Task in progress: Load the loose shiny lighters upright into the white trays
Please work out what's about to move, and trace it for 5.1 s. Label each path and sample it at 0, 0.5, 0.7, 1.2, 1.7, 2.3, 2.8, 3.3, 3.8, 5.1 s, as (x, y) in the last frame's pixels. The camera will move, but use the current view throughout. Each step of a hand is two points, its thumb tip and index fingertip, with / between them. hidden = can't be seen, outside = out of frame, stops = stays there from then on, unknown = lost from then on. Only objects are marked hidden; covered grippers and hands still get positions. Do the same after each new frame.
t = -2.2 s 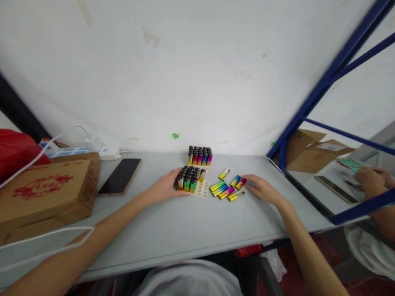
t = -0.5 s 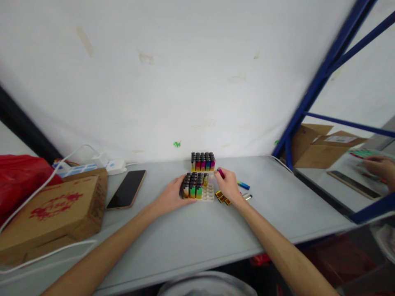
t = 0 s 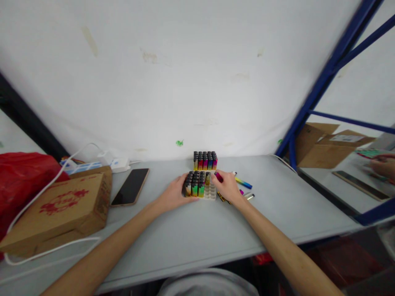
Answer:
pink and gold lighter: (220, 178) (219, 176) (219, 179) (219, 176) (213, 182) (208, 179) stops
blue and gold lighter: (244, 183) (244, 183) (244, 183) (244, 183) (244, 183) (244, 183) (244, 183) (244, 183) hidden (239, 157)
right hand: (212, 175)/(216, 183) (209, 173)/(213, 180) (210, 176)/(216, 184) (211, 172)/(211, 176) (210, 175)/(214, 181) (208, 184)/(216, 190) (213, 173)/(221, 185) (216, 179)/(219, 186) (234, 169)/(231, 179) (242, 154)/(240, 153)

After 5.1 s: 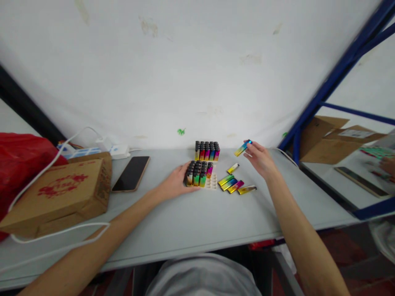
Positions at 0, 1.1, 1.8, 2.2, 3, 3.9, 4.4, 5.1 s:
blue and gold lighter: (243, 148) (224, 169) (219, 168) (212, 174) stops
silver and gold lighter: (233, 169) (233, 169) (233, 169) (233, 169) (233, 169) (233, 162) (228, 162) (233, 164)
right hand: (246, 145)/(244, 144) (217, 165)/(222, 174) (215, 168)/(216, 172) (214, 169)/(217, 176) (233, 158)/(235, 167) (234, 165)/(233, 163) (227, 156)/(226, 158) (229, 154)/(234, 169)

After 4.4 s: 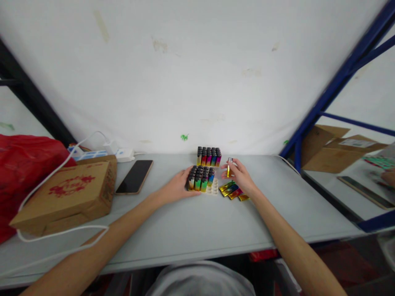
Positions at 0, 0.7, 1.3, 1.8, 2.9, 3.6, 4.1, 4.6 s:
silver and gold lighter: (229, 168) (234, 170) (231, 171) (219, 174) (210, 181) stops
green and gold lighter: (226, 187) (226, 187) (226, 187) (226, 187) (226, 187) (226, 187) (225, 176) (224, 177)
right hand: (228, 162)/(227, 164) (231, 160)/(235, 175) (230, 160)/(229, 176) (217, 172)/(218, 174) (208, 183)/(217, 188) (230, 183)/(227, 181) (230, 177)/(230, 173) (222, 168)/(220, 171)

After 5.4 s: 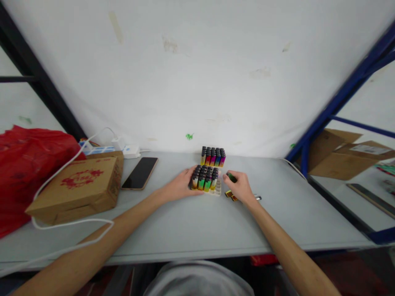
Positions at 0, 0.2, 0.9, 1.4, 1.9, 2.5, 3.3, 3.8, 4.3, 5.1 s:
green and gold lighter: (232, 178) (232, 177) (225, 181) (215, 187) stops
blue and gold lighter: (230, 193) (230, 193) (230, 193) (230, 193) (230, 193) (231, 189) (232, 171) (235, 175) (235, 176) (228, 175)
right hand: (224, 176)/(232, 184) (224, 176)/(232, 184) (221, 175)/(224, 184) (214, 187)/(222, 193) (230, 172)/(232, 182) (237, 189)/(237, 187) (236, 164)/(232, 166) (224, 171)/(231, 181) (225, 174)/(231, 184) (223, 172)/(221, 172)

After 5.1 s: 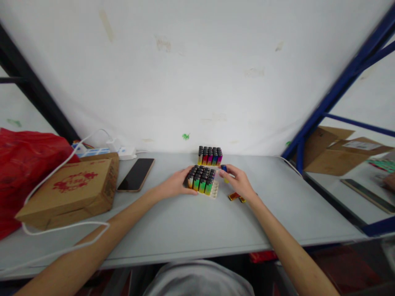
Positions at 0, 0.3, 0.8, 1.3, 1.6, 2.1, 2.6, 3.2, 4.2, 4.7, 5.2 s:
blue and gold lighter: (225, 173) (221, 175) (219, 177) (218, 177) (218, 177) (218, 177) (218, 177) (218, 177) (218, 177) hidden hidden
pink and gold lighter: (234, 196) (234, 196) (234, 196) (234, 196) (230, 184) (233, 169) (232, 173) (232, 175) (220, 180) stops
silver and gold lighter: (243, 200) (243, 200) (243, 200) (243, 200) (243, 200) (243, 200) (243, 200) (243, 200) (243, 200) (243, 200) (244, 189)
right hand: (220, 171)/(219, 171) (218, 172)/(218, 173) (215, 180)/(212, 173) (242, 190)/(239, 185) (236, 186)/(237, 183) (236, 165)/(235, 165) (228, 166)/(228, 171) (224, 172)/(231, 182) (219, 177)/(222, 183) (232, 172)/(233, 180) (247, 193)/(247, 190)

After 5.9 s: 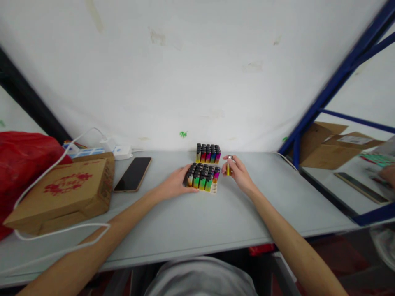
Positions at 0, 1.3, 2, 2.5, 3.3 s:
white tray of lighters: (201, 178) (202, 179) (202, 179) (202, 179) (209, 167)
silver and gold lighter: (228, 166) (226, 173) (223, 177) (216, 178) hidden
left hand: (200, 192)/(197, 166) (200, 191)/(197, 166) (201, 191)/(197, 166) (200, 192)/(197, 166) (208, 178)/(204, 155)
right hand: (228, 159)/(225, 161) (225, 160)/(226, 178) (221, 170)/(225, 174) (215, 178)/(222, 181) (218, 168)/(218, 166)

